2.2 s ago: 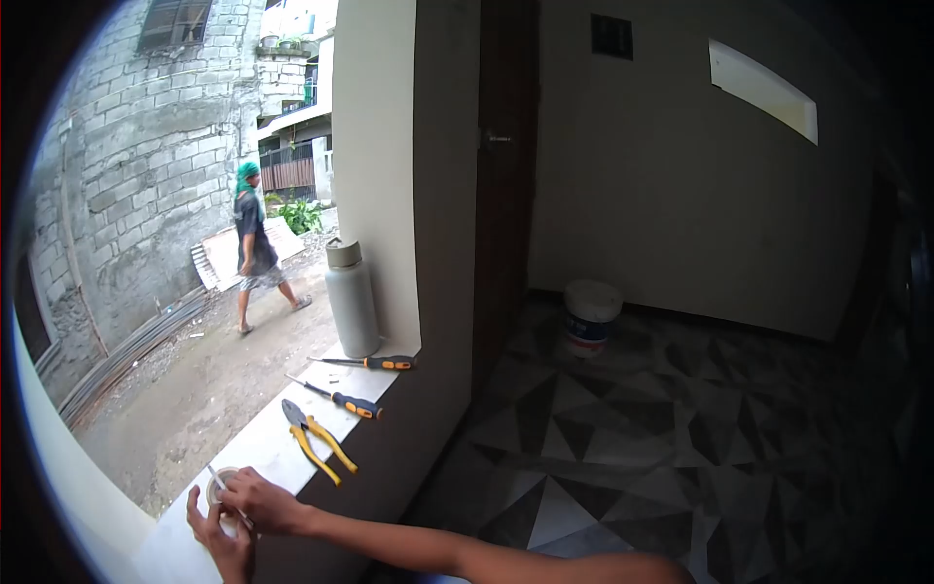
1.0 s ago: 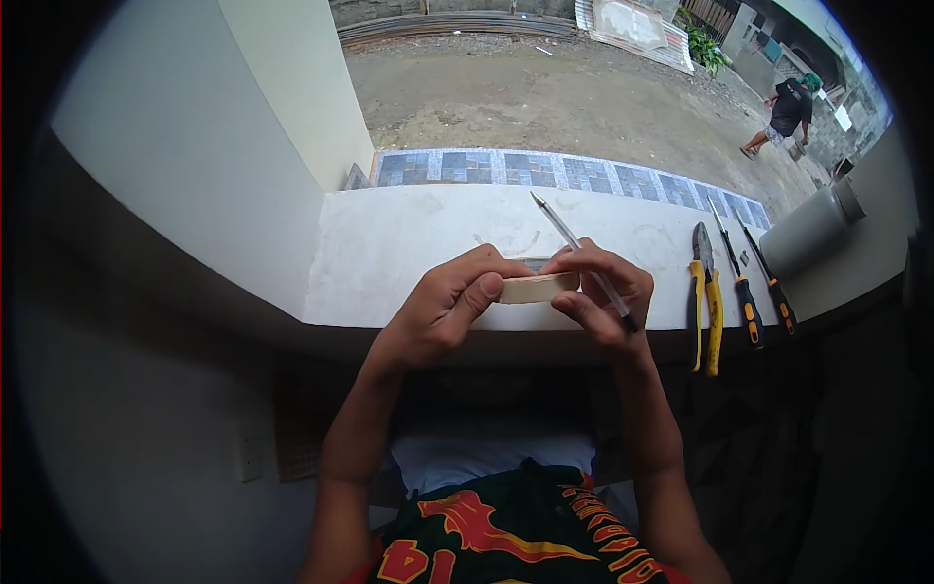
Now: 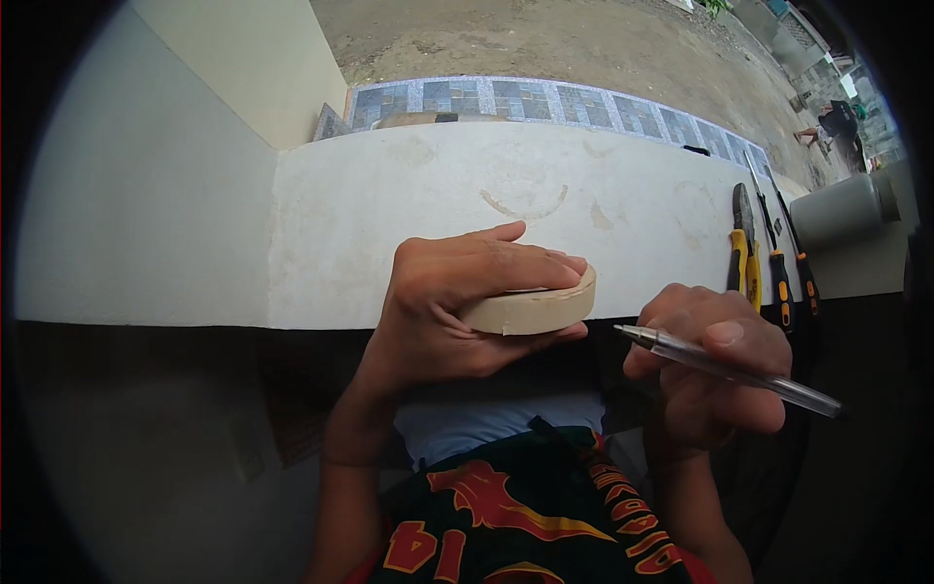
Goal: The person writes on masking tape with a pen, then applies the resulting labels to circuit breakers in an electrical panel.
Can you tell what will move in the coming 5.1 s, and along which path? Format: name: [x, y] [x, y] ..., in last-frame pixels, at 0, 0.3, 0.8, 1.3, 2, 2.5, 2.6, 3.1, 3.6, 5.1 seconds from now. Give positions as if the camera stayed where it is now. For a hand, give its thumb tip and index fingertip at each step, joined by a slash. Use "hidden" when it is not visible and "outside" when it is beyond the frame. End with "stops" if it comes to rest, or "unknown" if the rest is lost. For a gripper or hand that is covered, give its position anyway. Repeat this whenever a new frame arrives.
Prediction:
clear ballpoint pen: [727, 369] [668, 386] [628, 390] [616, 384] [625, 381] [628, 380] [630, 379] [622, 375] [625, 379] [618, 367]
left hand: [575, 336]/[573, 281] [566, 333]/[565, 286] [571, 351]/[563, 296] [576, 350]/[558, 294] [573, 347]/[558, 294] [564, 340]/[559, 292] [564, 338]/[560, 293] [571, 342]/[559, 294] [571, 342]/[559, 297] [568, 335]/[550, 297]
right hand: [729, 445]/[715, 333] [616, 423]/[632, 354] [551, 386]/[571, 347] [536, 375]/[557, 337] [549, 366]/[570, 340] [553, 366]/[570, 338] [559, 367]/[576, 338] [553, 368]/[573, 333] [557, 368]/[574, 336] [557, 364]/[568, 328]

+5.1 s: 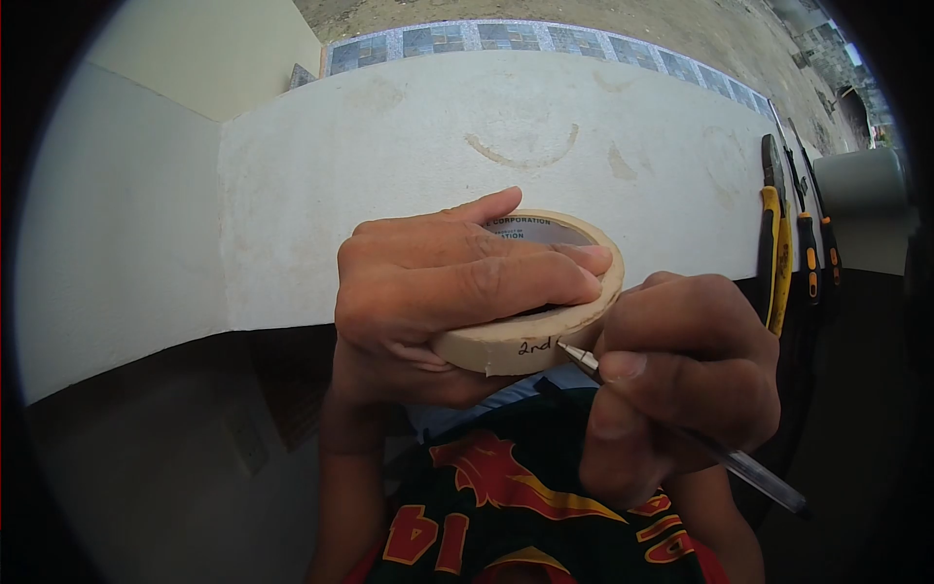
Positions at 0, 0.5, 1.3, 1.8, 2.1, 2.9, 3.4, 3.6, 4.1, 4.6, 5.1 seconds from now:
roll of beige masking tape: [533, 293] [533, 293] [530, 292] [532, 292] [531, 291] [529, 292] [520, 292] stops
clear ballpoint pen: [683, 428] [689, 422] [698, 404] [699, 404] [702, 402] [707, 398] [746, 425] [724, 403] [725, 405] [642, 503] [635, 494]
left hand: [598, 343]/[570, 283] [597, 334]/[567, 282] [602, 343]/[565, 283] [597, 341]/[560, 284] [599, 342]/[560, 288] [593, 341]/[560, 290] [584, 355]/[564, 283] [574, 339]/[556, 289] [566, 340]/[561, 284] [553, 327]/[563, 287] [566, 347]/[564, 292]
right hand: [589, 412]/[612, 365] [597, 413]/[621, 366] [605, 419]/[628, 355] [603, 411]/[634, 348] [611, 407]/[639, 351] [612, 401]/[640, 343] [687, 490]/[704, 394] [643, 427]/[648, 349] [617, 428]/[627, 353] [543, 462]/[577, 435] [524, 454]/[562, 406]

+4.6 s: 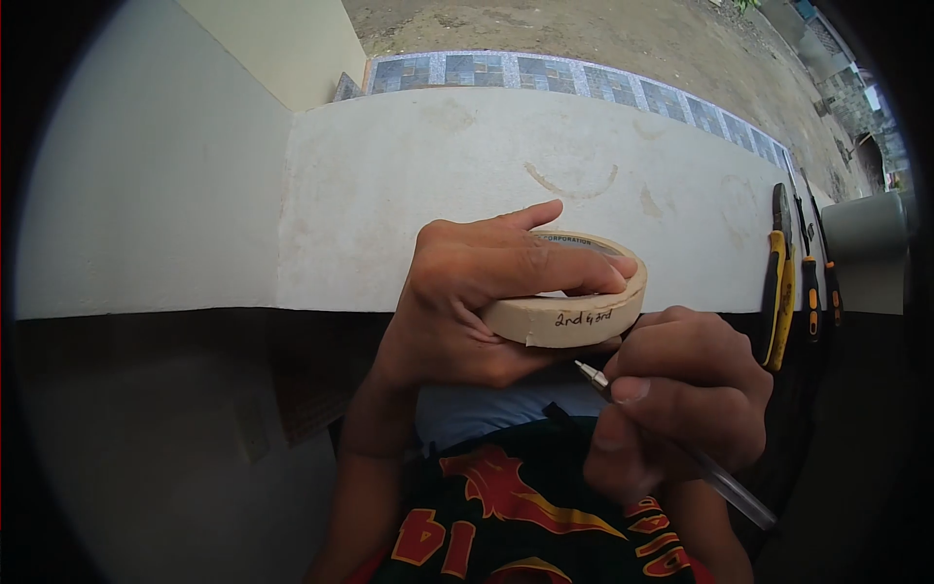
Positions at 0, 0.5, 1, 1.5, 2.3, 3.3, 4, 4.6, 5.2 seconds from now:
clear ballpoint pen: [676, 444] [672, 431] [665, 432] [665, 443] [671, 428] [644, 437] [710, 393] [639, 430] [634, 426]
left hand: [595, 324]/[608, 290] [604, 342]/[609, 294] [602, 342]/[606, 294] [601, 336]/[608, 296] [600, 339]/[607, 295] [602, 349]/[605, 291] [607, 339]/[607, 295] [600, 332]/[604, 291] [603, 342]/[604, 293]
right hand: [595, 417]/[629, 383] [584, 405]/[615, 366] [579, 415]/[609, 372] [586, 428]/[627, 389] [589, 401]/[624, 375] [554, 407]/[590, 371] [667, 378]/[678, 352] [564, 398]/[588, 365] [562, 396]/[585, 366]

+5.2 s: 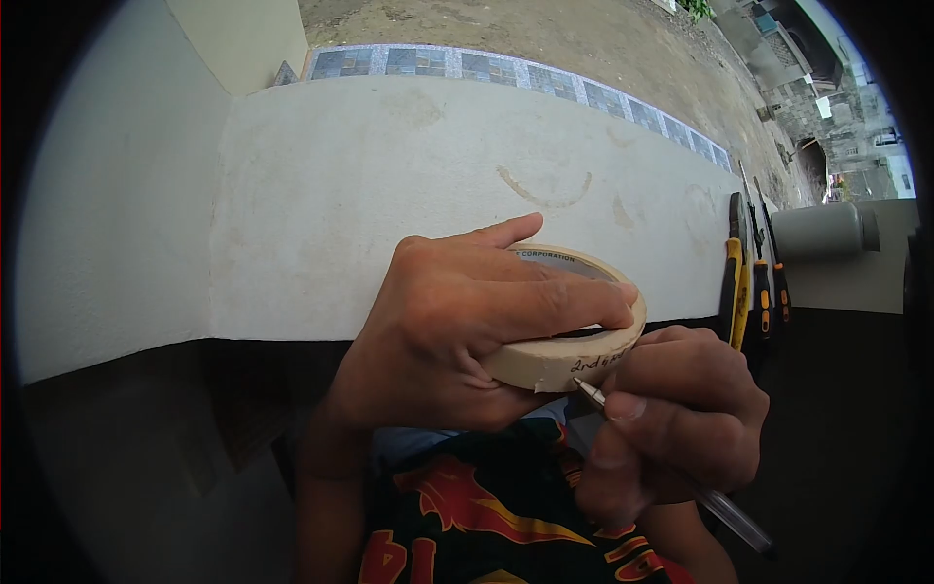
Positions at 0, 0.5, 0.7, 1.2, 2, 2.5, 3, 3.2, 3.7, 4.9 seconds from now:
clear ballpoint pen: [674, 466] [672, 464] [667, 470] [671, 460] [675, 459] [715, 436] [702, 435] [703, 438] [697, 443] [701, 433]
right hand: [589, 442]/[621, 413] [591, 435]/[621, 406] [585, 445]/[615, 418] [587, 436]/[623, 404] [604, 440]/[622, 416] [645, 435]/[670, 402] [627, 434]/[649, 399] [627, 432]/[649, 402] [614, 435]/[639, 411] [621, 421]/[646, 391]

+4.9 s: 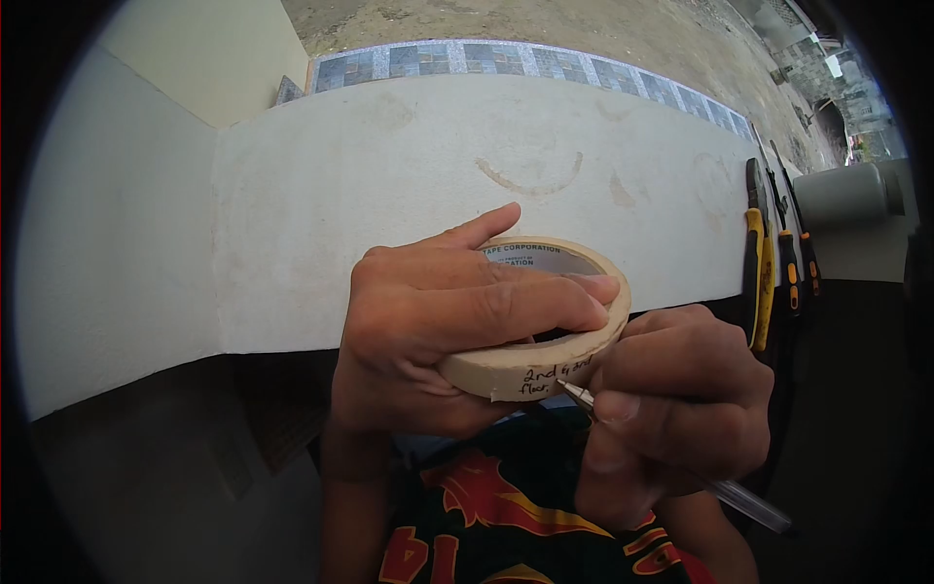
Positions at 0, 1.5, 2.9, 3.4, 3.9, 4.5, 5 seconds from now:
roll of beige masking tape: [539, 320] [539, 319] [667, 359] [619, 389] [606, 372] [610, 380] [611, 372]
clear ballpoint pen: [677, 458] [689, 438] [690, 428] [720, 383] [763, 476] [755, 439] [791, 425]
left hand: [601, 373]/[580, 316] [603, 369]/[571, 318] [592, 414]/[564, 373] [617, 444]/[649, 376] [629, 395]/[650, 348] [623, 411]/[644, 364] [616, 415]/[637, 363]
right hand: [582, 437]/[608, 406] [604, 436]/[623, 404] [617, 401]/[678, 395] [638, 395]/[666, 340] [718, 457]/[747, 431] [667, 417]/[686, 414] [749, 403]/[741, 370]

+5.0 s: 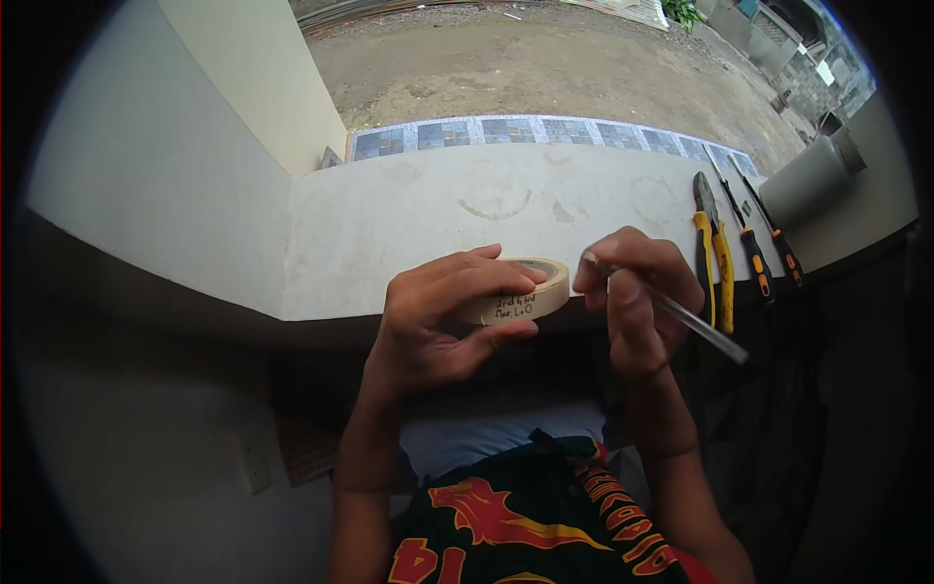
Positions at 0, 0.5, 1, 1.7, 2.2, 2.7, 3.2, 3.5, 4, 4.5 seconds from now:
roll of beige masking tape: [518, 291] [518, 254] [538, 264] [585, 257] [606, 244] [606, 237] [632, 233] [647, 231] [670, 228] [623, 228]
clear ballpoint pen: [670, 307] [610, 329] [608, 360] [636, 345] [631, 324] [635, 306] [615, 285] [608, 291] [636, 315] [643, 249]
handwritten masking tape label: hidden hidden hidden [530, 278] [546, 275] [552, 267] [553, 230] [544, 230] [520, 227] [536, 331]
left hand: [535, 330]/[530, 280] [472, 297]/[456, 263] [478, 286]/[472, 275] [509, 291]/[502, 283] [520, 280]/[520, 284] [526, 277]/[528, 280] [559, 265]/[532, 193] [566, 229]/[560, 215] [530, 202]/[538, 210] [520, 307]/[565, 282]
right hand: [606, 283]/[595, 266] [514, 325]/[538, 276] [516, 345]/[544, 302] [566, 294]/[580, 268] [585, 276]/[584, 254] [592, 264]/[586, 247] [596, 239]/[592, 228] [590, 241]/[591, 231] [626, 254]/[630, 239] [634, 222]/[622, 219]

